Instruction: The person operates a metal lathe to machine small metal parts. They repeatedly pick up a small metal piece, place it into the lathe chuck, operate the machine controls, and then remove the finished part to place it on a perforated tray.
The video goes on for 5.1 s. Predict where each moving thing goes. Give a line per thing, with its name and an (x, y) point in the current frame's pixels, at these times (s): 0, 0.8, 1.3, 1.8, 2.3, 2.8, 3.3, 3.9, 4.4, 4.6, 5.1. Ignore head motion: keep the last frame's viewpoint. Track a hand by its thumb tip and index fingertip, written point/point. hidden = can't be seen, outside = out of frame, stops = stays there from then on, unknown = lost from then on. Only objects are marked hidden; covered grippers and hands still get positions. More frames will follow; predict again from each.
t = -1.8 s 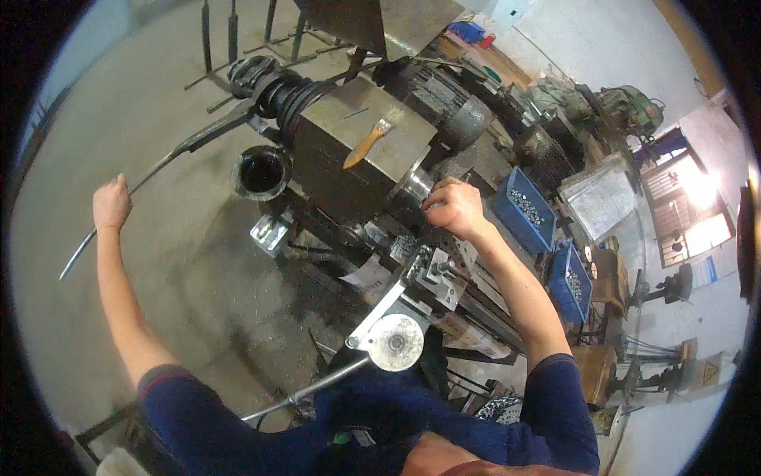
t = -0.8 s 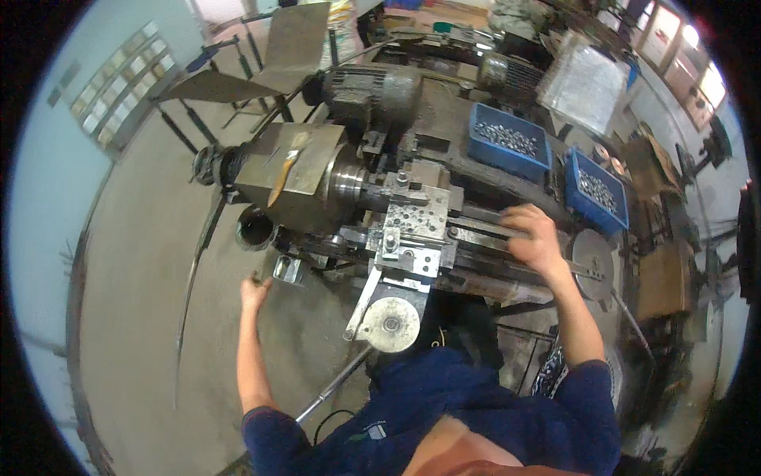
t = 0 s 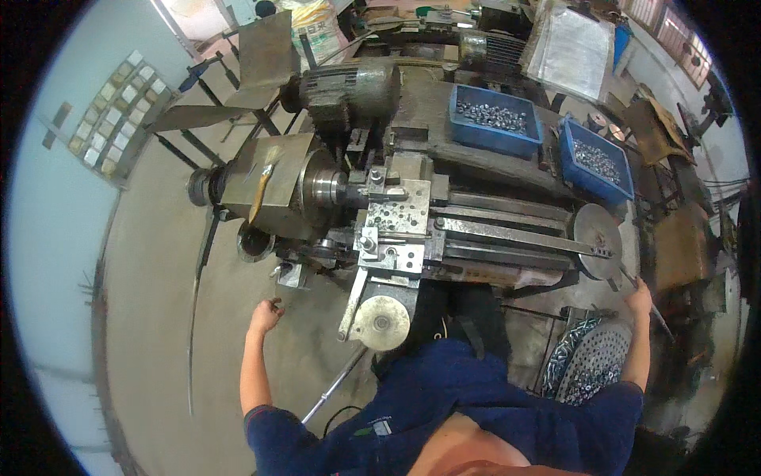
long curved steel lever: (196, 289) (196, 289) (196, 289) (196, 289) (196, 289) (196, 289) (193, 301) (215, 298) (222, 264) hidden hidden
steel lever with large grey disc: (625, 274) (611, 289) (618, 280) (625, 261) stops
small metal part: hidden (353, 191) (353, 191) hidden hidden hidden hidden (451, 143) hidden hidden hidden
left hand: (282, 313)/(278, 301) (354, 361)/(352, 361) (347, 365)/(342, 366) (321, 335)/(324, 334) (288, 272)/(277, 274) (289, 279)/(279, 276) (185, 312)/(189, 321) (229, 326)/(229, 329) (220, 312)/(226, 311) unknown
right hand: (629, 294)/(638, 275) (610, 327)/(622, 315) (627, 304)/(635, 297) (630, 283)/(646, 270) (604, 320)/(610, 311) (553, 221)/(552, 200) (350, 202)/(350, 193) (451, 153)/(453, 148) (600, 239)/(603, 223) (616, 336)/(618, 330) (583, 376)/(589, 374)

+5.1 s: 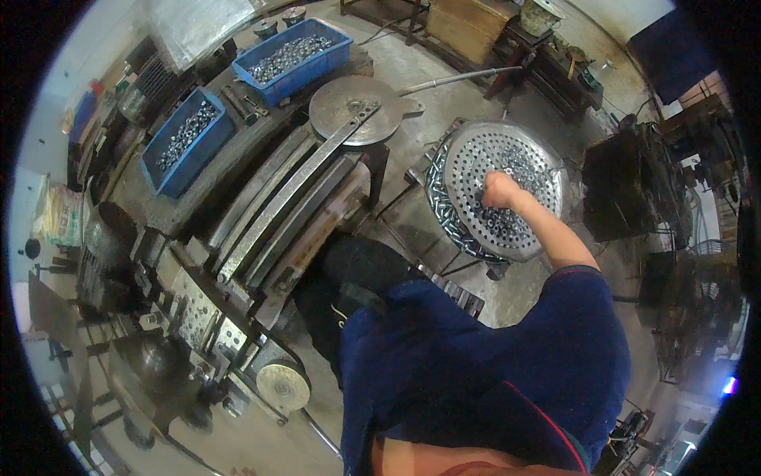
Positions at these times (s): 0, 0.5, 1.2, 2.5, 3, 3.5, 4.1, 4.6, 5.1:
long curved steel lever: hidden hidden (215, 474) outside outside outside stops
steel lever with large grey disc: (410, 89) (410, 89) (410, 89) (410, 89) (410, 89) (410, 89) (410, 89) (422, 87) (425, 113)
steel lathe tool carriage: (199, 318) (199, 318) (199, 318) (199, 318) (199, 318) (199, 318) (199, 318) (211, 301) (208, 305)
small metal part: hidden hidden (348, 175) (183, 296) (179, 298) (175, 301) hidden hidden (172, 325)
right hand: (488, 197)/(491, 190) (480, 191)/(482, 184) (373, 198)/(348, 196) (173, 335)/(170, 326) (156, 339)/(157, 326) (157, 345)/(148, 337) (374, 127)/(366, 116) (446, 89)/(440, 73) (456, 129)/(460, 121)

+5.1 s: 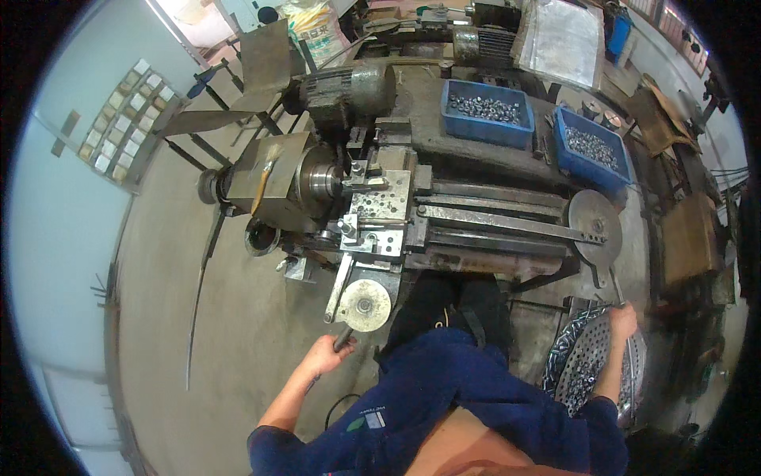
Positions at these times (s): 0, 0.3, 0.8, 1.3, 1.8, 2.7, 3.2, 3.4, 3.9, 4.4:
long curved steel lever: (203, 276) (203, 276) (203, 276) (203, 276) (203, 276) (202, 269) (224, 286) (222, 287) (222, 279) hidden
steel lever with large grey disc: (615, 277) (612, 278) (621, 270) (629, 254) (629, 262) (622, 263) stops
small metal part: (342, 182) (342, 182) hidden hidden hidden (357, 180) (355, 166) (354, 160) hidden hidden
left hand: (353, 349)/(352, 344) (352, 348)/(353, 343) (343, 350)/(348, 345) (328, 333)/(333, 329) (291, 266)/(282, 265) (212, 262)/(209, 258) (235, 313)/(227, 324) (232, 316)/(223, 318) (233, 291)/(232, 292) (232, 290)/(235, 287)
right hand: (617, 309)/(624, 306) (612, 315)/(619, 311) (626, 285)/(635, 273) (636, 260)/(643, 248) (627, 294)/(639, 279) (361, 187)/(354, 175) (343, 191)/(344, 182) (362, 168)/(365, 162) (497, 144)/(491, 125) (626, 332)/(626, 329)

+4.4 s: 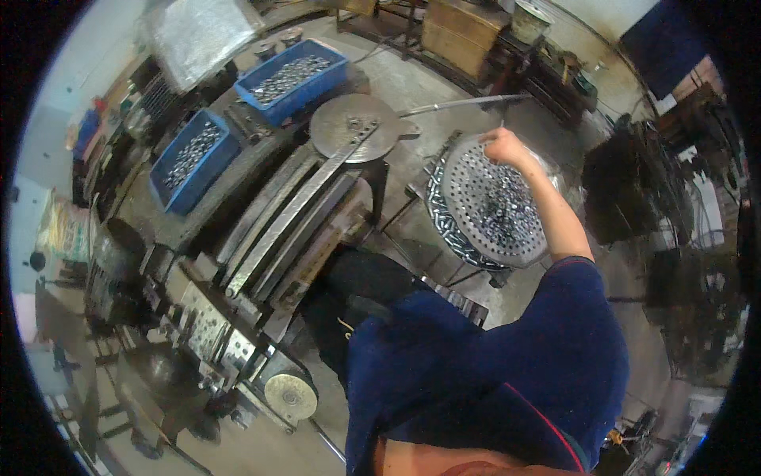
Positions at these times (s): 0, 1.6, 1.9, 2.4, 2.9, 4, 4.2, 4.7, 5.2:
long curved steel lever: hidden (220, 475) outside outside outside outside stops
steel lever with large grey disc: (410, 112) (410, 112) (410, 112) (410, 112) (410, 112) (410, 112) (410, 112) (433, 108) (426, 131)
steel lathe tool carriage: (207, 324) (207, 324) (207, 324) (207, 324) (207, 324) (207, 324) (207, 324) (223, 308) (210, 326)
small metal part: hidden (368, 186) (190, 337) (181, 333) hidden hidden hidden hidden (179, 337)
left hand: outside/(240, 472) (238, 473)/(238, 470) (240, 474)/(243, 474) (242, 472)/(246, 474) outside (246, 409)/(242, 411) (243, 418)/(240, 422) (313, 440)/(303, 433) (335, 420)/(334, 423)
right hand: (486, 151)/(484, 148) (379, 188)/(374, 188) (204, 337)/(192, 339) (184, 345)/(181, 336) (159, 342)/(166, 333) (319, 189)/(308, 184) (390, 143)/(384, 138) (459, 110)/(459, 99) (471, 155)/(473, 146)

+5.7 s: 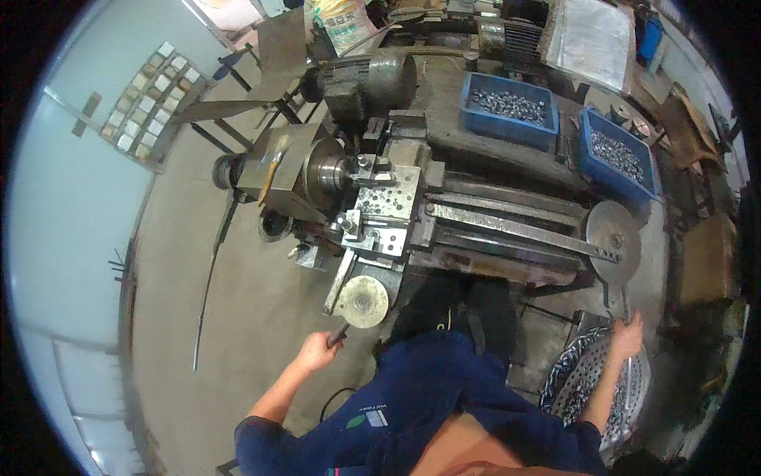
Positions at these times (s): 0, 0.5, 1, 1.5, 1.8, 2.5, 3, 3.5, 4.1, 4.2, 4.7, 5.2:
long curved steel lever: (212, 264) (212, 264) (212, 264) (212, 264) (212, 264) (229, 267) (231, 260) (231, 225) (228, 248) (227, 256) stops
steel lever with large grey disc: (624, 293) (649, 270) (644, 284) (639, 289) stops
small metal part: hidden hidden hidden hidden hidden hidden hidden hidden hidden hidden (598, 279) (442, 213)
left hand: (338, 345)/(340, 343) (344, 351)/(346, 346) (298, 256)/(288, 249) (309, 250)/(301, 248) (300, 259)/(293, 253) (241, 299)/(232, 306) (243, 275)/(241, 272) (234, 272)/(238, 264) (234, 265)/(235, 267) (236, 263)/(237, 263) (235, 268)/(236, 267) (238, 272)/(232, 265)
right hand: (623, 322)/(640, 310) (654, 273)/(668, 259) (641, 320)/(658, 305) (634, 298)/(638, 289) (510, 185)/(501, 160) (351, 175)/(354, 166) (517, 145)/(510, 123) (632, 354)/(633, 351) (596, 379)/(600, 379) (596, 379)/(601, 379) (597, 312)/(595, 290) (454, 261)/(449, 225)

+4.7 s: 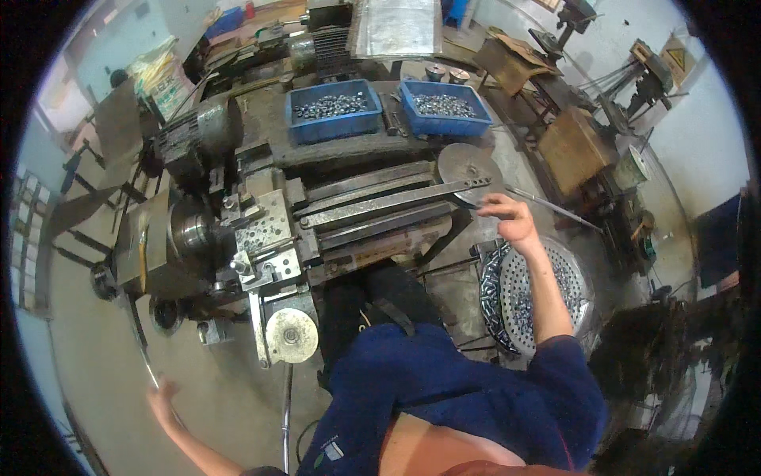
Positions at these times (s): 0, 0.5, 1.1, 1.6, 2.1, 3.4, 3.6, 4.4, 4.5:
long curved steel lever: (149, 369) (150, 362) (123, 404) (123, 404) (123, 404) (128, 382) (133, 373) stops
small metal part: (480, 205) (322, 211) (252, 265) (255, 270) (228, 236) (225, 229) (228, 222) hidden hidden
left hand: (161, 376)/(162, 376) (166, 378)/(157, 374) (239, 265)/(268, 263) (254, 263)/(265, 279) (181, 313)/(180, 307) (135, 397)/(132, 397) (148, 364)/(143, 361) (213, 342)/(205, 336) (208, 330)/(203, 320)
right hand: (495, 229)/(483, 214) (353, 245)/(332, 220) (288, 287)/(256, 278) (292, 292)/(267, 283) (244, 242)/(232, 238) (232, 228)/(230, 222) (236, 226)/(229, 221) (528, 210)/(529, 189) (534, 214)/(535, 193)

